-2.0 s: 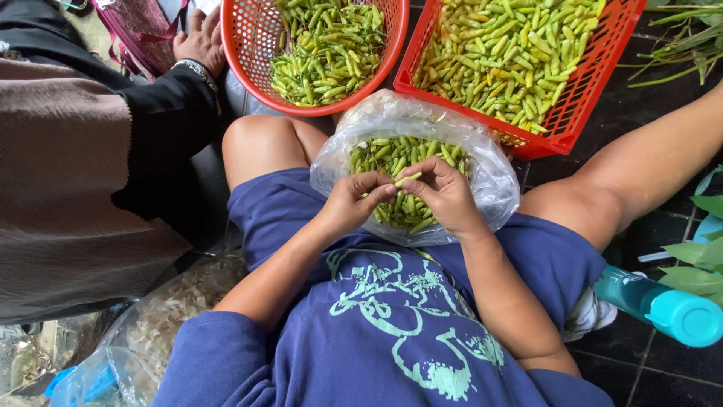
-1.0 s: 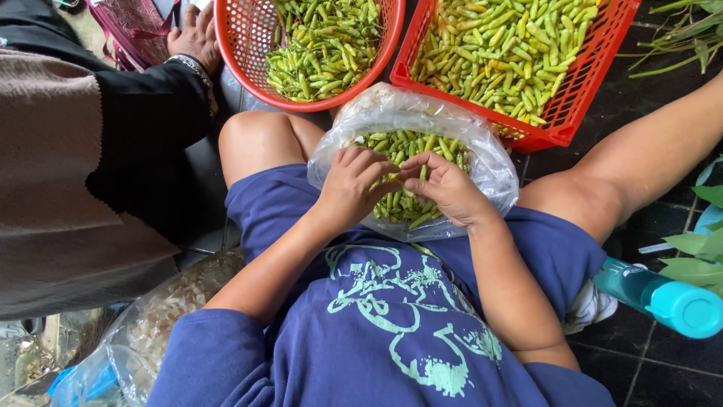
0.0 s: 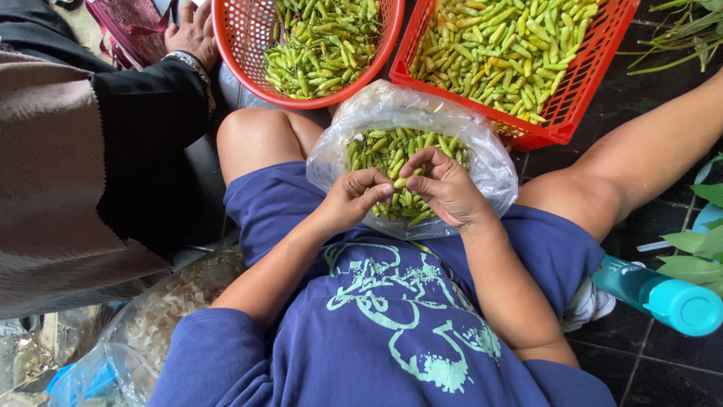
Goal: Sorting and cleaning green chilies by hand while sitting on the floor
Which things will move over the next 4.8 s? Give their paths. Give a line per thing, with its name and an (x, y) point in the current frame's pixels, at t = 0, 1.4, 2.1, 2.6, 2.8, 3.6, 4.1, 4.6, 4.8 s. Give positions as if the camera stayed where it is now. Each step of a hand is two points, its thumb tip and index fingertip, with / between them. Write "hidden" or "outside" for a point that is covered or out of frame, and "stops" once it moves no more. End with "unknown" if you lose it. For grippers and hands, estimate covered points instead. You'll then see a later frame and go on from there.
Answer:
handful of green chilies: (420, 172) (411, 176) (428, 172) (420, 173) (421, 173) (447, 158) (438, 167) (440, 158) (439, 157)
left hand: (392, 189)/(395, 193) (382, 170)/(378, 174) (361, 155)/(374, 146) (376, 161)/(374, 157) (386, 171)/(381, 165) (377, 155)/(377, 155) (382, 158)/(384, 136) (398, 147)/(394, 148) (395, 150)/(395, 156)
right hand: (406, 182)/(411, 163) (389, 183)/(393, 171) (429, 163)/(429, 150) (409, 156)/(408, 152) (405, 160)/(404, 156) (461, 133)/(449, 140) (437, 143)/(435, 145) (419, 156)/(419, 150) (422, 153)/(420, 149)

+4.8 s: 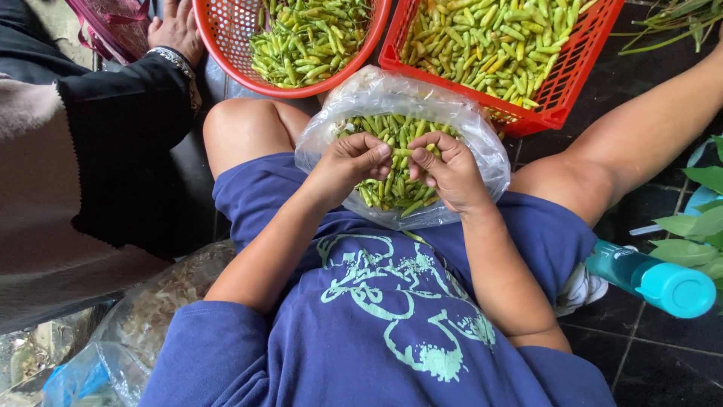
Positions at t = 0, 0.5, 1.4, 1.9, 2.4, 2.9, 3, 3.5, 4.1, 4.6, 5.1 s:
handful of green chilies: (432, 153) (430, 168) (446, 155) (434, 159) (436, 168) (456, 154) (455, 154) (429, 167) (437, 170) (450, 162) (430, 162)
left hand: (388, 147)/(388, 153) (392, 157)/(393, 163) (394, 189)/(401, 184) (403, 159)/(409, 165) (407, 167)/(411, 173) (409, 187)/(403, 172) (408, 180)/(401, 173) (392, 168)/(387, 167) (388, 161)/(382, 154) (404, 161)/(391, 151) (409, 154)/(399, 157)
right hand: (415, 150)/(413, 146) (426, 142)/(418, 147) (454, 127)/(445, 129) (412, 158)/(413, 150) (426, 153)/(425, 151) (467, 128)/(459, 128) (463, 127)/(456, 127) (409, 159)/(409, 156) (429, 150)/(425, 151) (463, 129)/(450, 139) (405, 167)/(411, 156)

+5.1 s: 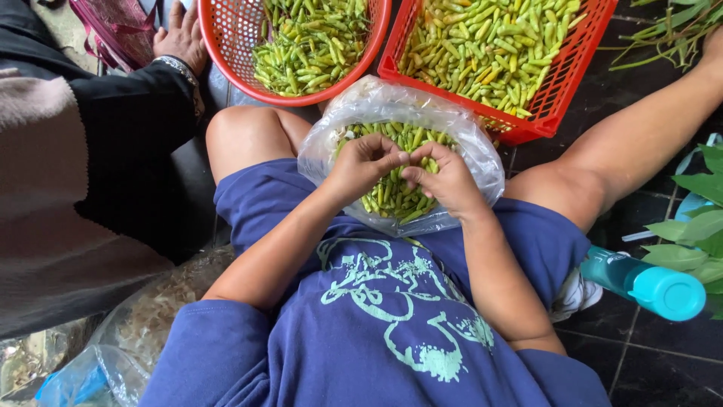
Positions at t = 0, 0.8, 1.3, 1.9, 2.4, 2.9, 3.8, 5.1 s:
handful of green chilies: (428, 166) (453, 169) (449, 162) (440, 173) (464, 161) (436, 165) (436, 173) (433, 186)
left hand: (408, 158)/(398, 161) (418, 169)/(407, 159) (410, 164)/(416, 174) (411, 174)/(411, 182) (405, 159)/(400, 149) (403, 154)/(398, 155) (381, 173)/(379, 164) (406, 181)/(403, 186)
right hand: (403, 171)/(409, 160) (453, 140)/(454, 143) (429, 153)/(429, 150) (437, 147)/(430, 152) (480, 130)/(465, 136) (413, 161)/(414, 160) (425, 158)/(425, 151) (427, 156)/(419, 163)

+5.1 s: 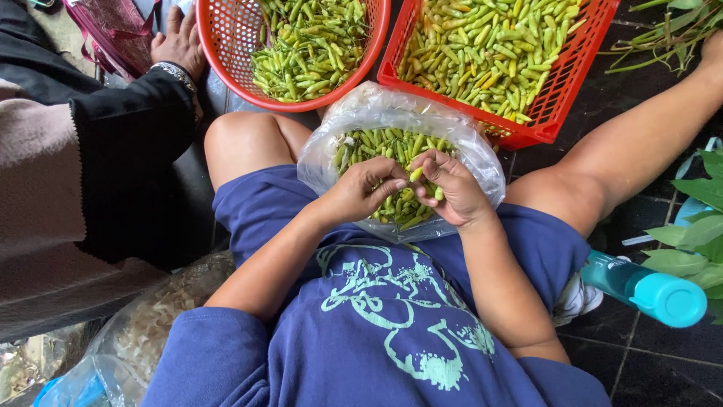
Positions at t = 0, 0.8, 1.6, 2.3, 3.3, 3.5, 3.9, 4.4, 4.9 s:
handful of green chilies: (433, 188) (444, 178) (430, 185) (436, 179) (431, 172) (430, 176) (432, 175) (422, 176) (430, 183)
left hand: (405, 182)/(402, 188) (391, 192)/(392, 181) (407, 180)/(405, 156) (375, 181)/(382, 183) (394, 172)/(396, 172) (396, 172)/(395, 171) (386, 165)/(390, 141) (387, 171)/(399, 156) (396, 180)/(394, 184)
right hand: (426, 158)/(418, 164) (437, 153)/(435, 147) (423, 161)/(418, 165) (427, 154)/(425, 150) (408, 166)/(409, 160) (412, 164)/(411, 161) (433, 147)/(429, 151) (405, 166)/(404, 165) (427, 152)/(421, 166)

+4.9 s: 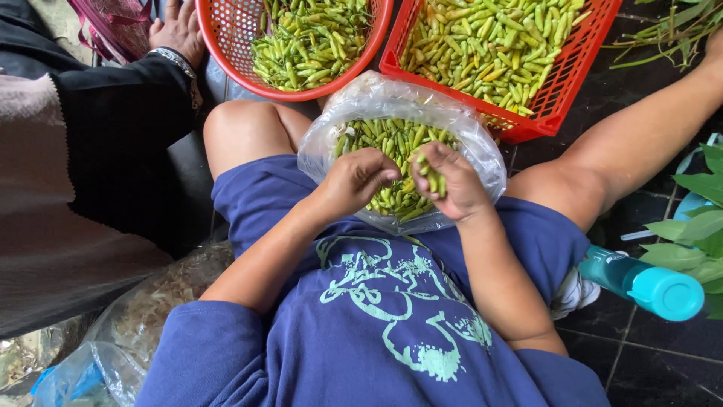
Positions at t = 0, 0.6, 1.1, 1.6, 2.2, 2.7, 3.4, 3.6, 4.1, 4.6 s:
handful of green chilies: (433, 177) (433, 173) (414, 173) (418, 171) (420, 181) (408, 181) (431, 178) (430, 177) (425, 176) hidden
left hand: (398, 174)/(396, 178) (373, 174)/(362, 169) (392, 163)/(383, 171) (378, 151)/(378, 159) (361, 184)/(362, 179) (385, 173)/(381, 176) (360, 181)/(360, 179) (362, 178)/(359, 180) (363, 182)/(359, 178) (375, 174)/(361, 176)
right hand: (430, 145)/(423, 160) (436, 142)/(429, 147) (392, 180)/(399, 168) (397, 179)/(402, 166) (404, 170)/(405, 159) (386, 189)/(389, 178) (425, 156)/(425, 156) (426, 155)/(426, 158) (418, 149)/(418, 153) (403, 195)/(407, 185)

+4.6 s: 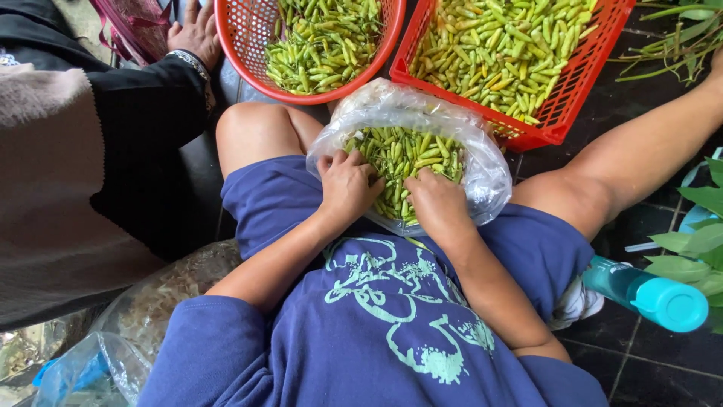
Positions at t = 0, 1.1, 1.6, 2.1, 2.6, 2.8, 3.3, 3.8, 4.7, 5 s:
handful of green chilies: hidden (437, 185) (420, 187) (443, 173) (445, 174) (439, 179) (431, 189) (430, 196) (447, 182) (488, 124)
curved green chili: hidden hidden hidden hidden hidden hidden (405, 195) (421, 193) hidden hidden
left hand: (383, 181)/(369, 182) (389, 187)/(382, 179) (401, 181)/(397, 182) (405, 186)/(398, 163) (405, 207)/(405, 205) (396, 195)/(398, 191) (393, 196)/(396, 195) (404, 192)/(408, 189) (395, 190)/(398, 174) (413, 204)/(410, 206)
right hand: (411, 201)/(414, 192) (437, 153)/(434, 162) (395, 192)/(402, 183) (421, 167)/(428, 165) (423, 172)/(428, 164) (412, 189)/(414, 172) (412, 198)/(411, 185) (424, 182)/(420, 175) (436, 181)/(443, 162) (495, 96)/(488, 95)

